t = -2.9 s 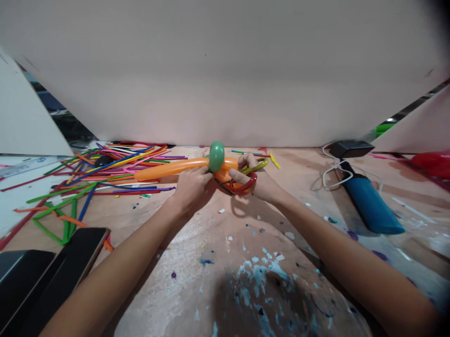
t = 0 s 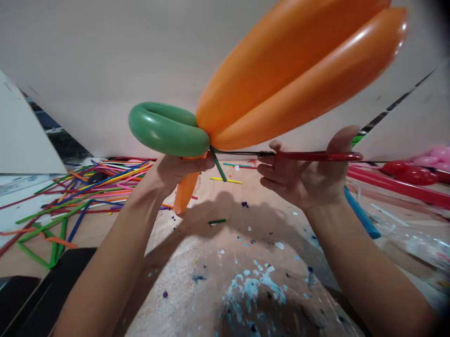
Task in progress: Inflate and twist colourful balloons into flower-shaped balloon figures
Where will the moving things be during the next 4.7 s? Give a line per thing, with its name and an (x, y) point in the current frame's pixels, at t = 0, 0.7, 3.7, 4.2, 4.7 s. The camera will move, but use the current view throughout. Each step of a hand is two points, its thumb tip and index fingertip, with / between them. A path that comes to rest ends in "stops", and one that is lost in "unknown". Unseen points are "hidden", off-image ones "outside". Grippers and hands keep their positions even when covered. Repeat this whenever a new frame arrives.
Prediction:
red and yellow handled scissors: (288, 155) (276, 168) (247, 190) stops
blue hand pump: (360, 213) (360, 213) (360, 213) (353, 211) (347, 209)
long pink balloon: hidden hidden (209, 211) (213, 201) (208, 207)
white cable: (317, 185) (317, 185) (317, 185) (317, 185) (343, 173)
left hand: (214, 163)/(209, 155) (200, 158)/(197, 154) (193, 221)/(194, 221) (153, 156)/(155, 150) (162, 156)/(157, 133)
right hand: (344, 114)/(271, 152) (267, 161)/(270, 161) (281, 181)/(282, 175) unknown

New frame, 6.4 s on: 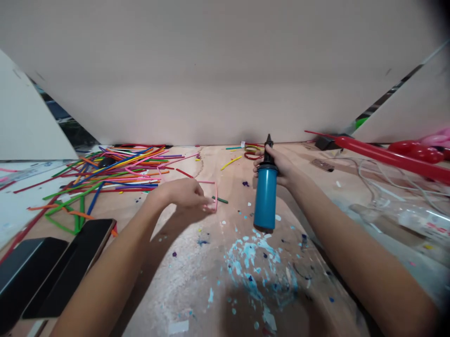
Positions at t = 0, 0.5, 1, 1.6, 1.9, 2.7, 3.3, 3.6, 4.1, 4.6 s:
red and yellow handled scissors: (253, 153) (255, 151) (299, 161) (417, 187) stops
blue hand pump: (266, 192) (282, 234) (282, 234) (278, 232) (250, 231) (249, 286) (259, 259) (256, 268) (254, 274) (255, 282)
long pink balloon: (216, 197) (205, 206) (204, 209) (199, 192) (180, 194) (214, 168) (258, 135) (249, 141) (251, 142) (247, 150)
short yellow balloon scrap: (269, 152) (269, 152) (357, 176) (384, 191) stops
left hand: (211, 203)/(200, 211) (208, 191)/(207, 193) (214, 189)/(208, 192) (200, 175)/(205, 174) (202, 157)/(207, 154) (302, 203)/(280, 166) (267, 152)/(266, 161) (263, 154)/(261, 164) (267, 156)/(261, 167) (269, 162)/(260, 176)
right hand: (262, 147)/(258, 155) (255, 158)/(254, 153) (333, 177)/(337, 175) (243, 194)/(248, 197) (224, 176)/(223, 179) unknown

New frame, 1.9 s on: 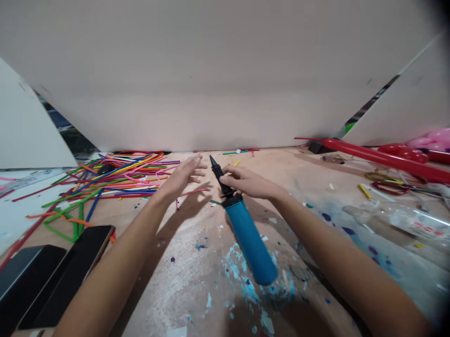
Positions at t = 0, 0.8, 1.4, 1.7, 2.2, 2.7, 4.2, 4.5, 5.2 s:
blue hand pump: (245, 232) (242, 283) (251, 257) (248, 265) (246, 271) (247, 278) (268, 319) (262, 309) (275, 322)
long pink balloon: (179, 198) (211, 173) (249, 142) (242, 147) (243, 148) (240, 156) (245, 188) (245, 187) (256, 184)
left hand: (200, 162)/(204, 160) (287, 203)/(269, 170) (258, 157)/(258, 165) (255, 159)/(254, 168) (258, 161)/(254, 171) (260, 167)/(253, 180) (241, 189)/(241, 192) (240, 191)/(237, 194) (248, 196)/(253, 198)

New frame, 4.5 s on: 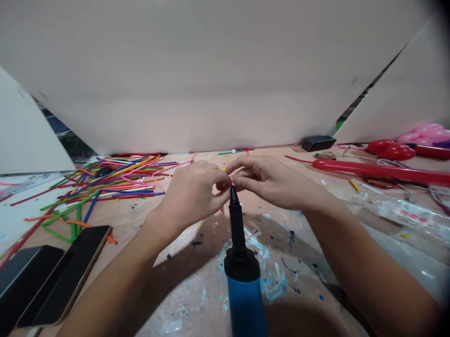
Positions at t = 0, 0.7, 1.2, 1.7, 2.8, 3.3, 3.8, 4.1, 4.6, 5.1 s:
blue hand pump: (244, 290) (254, 299) (252, 301) (252, 300) (243, 293) (216, 205) (217, 198) (214, 224) (216, 262) (216, 226)
long pink balloon: (233, 183) (242, 179) (243, 179) (245, 178) (233, 190) (186, 131) (174, 165) (175, 163) (170, 157) (186, 139)
left hand: (229, 187)/(227, 190) (235, 191)/(240, 192) (236, 191)/(239, 193) (236, 189)/(240, 191) (237, 184)/(235, 195) (189, 132)/(195, 137) (187, 149)/(192, 150) (190, 157)/(187, 159) (183, 155)/(179, 158) (196, 156)/(193, 159)
right hand: (232, 186)/(226, 182) (251, 186)/(250, 186) (251, 190)/(265, 186) (250, 191)/(264, 191) (247, 200)/(252, 202) (232, 171)/(229, 169) (224, 195)/(216, 206) (217, 210)/(209, 228) (212, 242)/(202, 249) (216, 218)/(211, 224)

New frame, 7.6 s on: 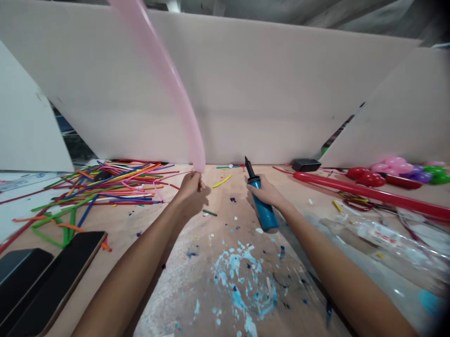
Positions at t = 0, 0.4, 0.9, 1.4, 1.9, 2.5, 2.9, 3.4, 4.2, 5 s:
blue hand pump: (262, 201) (293, 206) stops
long pink balloon: (171, 80) (246, 76) (222, 79) (133, 150) (149, 171) (130, 183) (134, 179) (137, 177) (147, 176) (163, 179)
left hand: (202, 178)/(199, 180) (225, 188)/(222, 200) (234, 188)/(236, 186) (232, 200)/(228, 191) (223, 173)/(221, 186) (225, 181)/(223, 192) (225, 180)/(220, 194) (223, 187)/(220, 192) (231, 179)/(232, 183) (228, 175)/(235, 171)
right hand: (249, 184)/(254, 176) (228, 164)/(220, 174) (225, 178)/(227, 188) (223, 192)/(231, 203) (230, 178)/(228, 185) (225, 182)/(226, 190) (225, 179)/(234, 190) (222, 182)/(231, 193) (230, 176)/(232, 171) (228, 174)/(226, 180)

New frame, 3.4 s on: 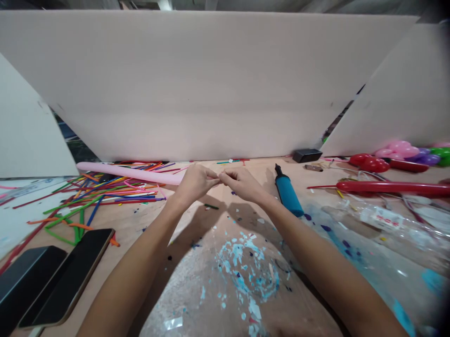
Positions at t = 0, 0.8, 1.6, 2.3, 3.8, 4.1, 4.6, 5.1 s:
long pink balloon: (137, 174) (147, 172) (162, 175) (161, 176) (172, 248) (161, 271) (157, 276) (160, 271)
left hand: (221, 179)/(219, 185) (228, 170)/(230, 175) (224, 167)/(232, 163) (224, 168)/(231, 161) (222, 165)/(229, 165) (225, 168)/(230, 170) (223, 173)/(231, 178) (233, 174)/(239, 169)
right hand: (220, 175)/(230, 185) (227, 168)/(229, 164) (224, 165)/(223, 172) (227, 165)/(225, 170) (230, 166)/(236, 176) (231, 174)/(243, 182) (229, 184)/(242, 190) (237, 170)/(244, 183)

